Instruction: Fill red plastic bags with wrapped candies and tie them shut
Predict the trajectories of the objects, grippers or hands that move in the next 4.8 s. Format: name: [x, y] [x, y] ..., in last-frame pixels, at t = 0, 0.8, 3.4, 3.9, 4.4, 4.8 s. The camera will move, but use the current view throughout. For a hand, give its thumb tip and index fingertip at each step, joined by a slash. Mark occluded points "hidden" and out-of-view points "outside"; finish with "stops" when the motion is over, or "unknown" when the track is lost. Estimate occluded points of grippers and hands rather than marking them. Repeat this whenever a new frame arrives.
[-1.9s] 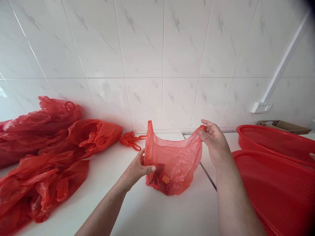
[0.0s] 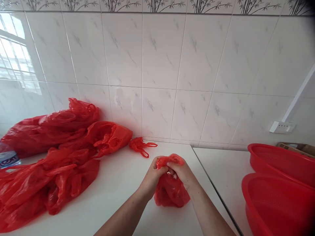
left hand: [171, 168]/[171, 164] [159, 157]/[160, 164] unknown
right hand: [168, 163]/[171, 166] [173, 160]/[165, 159] unknown

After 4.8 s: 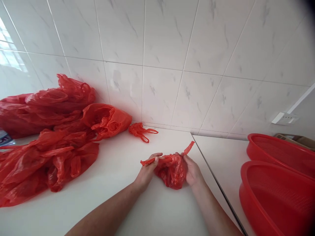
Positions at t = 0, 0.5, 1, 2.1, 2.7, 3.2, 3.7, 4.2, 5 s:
red plastic bag with candies: [172, 171] [170, 179] [173, 182] [168, 185] [168, 186] [171, 186] [173, 185] [177, 185] [96, 165]
left hand: [158, 157]/[164, 156] [159, 154]/[159, 161] [169, 174]/[171, 164] [163, 166]/[169, 167] [161, 169]/[163, 174] [164, 171]/[166, 174] [170, 177]/[166, 180] [177, 186]/[171, 177] [97, 159]/[96, 148]
right hand: [183, 154]/[182, 156] [170, 167]/[164, 160] [169, 164]/[168, 166] [167, 168]/[169, 169] [168, 171]/[167, 166] [169, 167]/[168, 168] [173, 165]/[176, 161] [176, 159]/[175, 162] [176, 162]/[175, 162]

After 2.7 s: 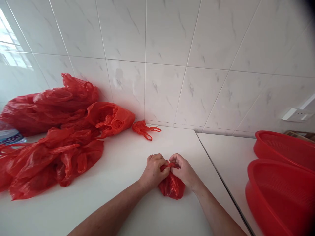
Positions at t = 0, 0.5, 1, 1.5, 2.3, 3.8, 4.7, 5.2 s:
red plastic bag with candies: [172, 183] [174, 184] [177, 183] [181, 182] [103, 161] [55, 180] stops
empty red plastic bag: [141, 128] [141, 128] [141, 128] [141, 128] [141, 128] [141, 128] [174, 149] [169, 160]
left hand: [165, 167]/[167, 171] [168, 168]/[169, 171] [174, 174]/[170, 177] [181, 183]/[174, 174] [102, 156]/[100, 145] [155, 148]/[154, 135] [149, 153]/[153, 151] [154, 155]/[161, 155]
right hand: [172, 169]/[170, 164] [173, 165]/[171, 166] [177, 163]/[179, 159] [180, 157]/[178, 159] [180, 159]/[179, 159] [177, 160]/[175, 162] [184, 157]/[182, 154] unknown

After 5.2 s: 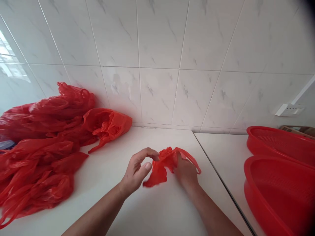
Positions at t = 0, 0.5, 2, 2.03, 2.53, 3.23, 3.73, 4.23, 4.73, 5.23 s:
empty red plastic bag: [166, 163] [164, 157] [162, 169] [161, 170] [163, 171] [166, 170] [163, 164] [168, 167] [173, 166] [176, 166]
left hand: [148, 159]/[157, 158] [153, 159]/[156, 157] [143, 172]/[152, 154] [143, 174]/[153, 155] [147, 177]/[160, 165] [159, 181]/[165, 160] [164, 184]/[170, 171] [161, 183]/[164, 190] [160, 185]/[163, 176] [161, 184]/[158, 175]

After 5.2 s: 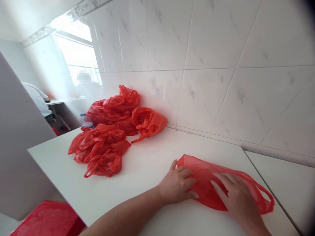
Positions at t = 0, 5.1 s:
empty red plastic bag: [219, 184] [207, 172]
clear water bottle with blue label: [87, 123] [148, 207]
left hand: [199, 198]/[194, 185] [137, 209]/[143, 186]

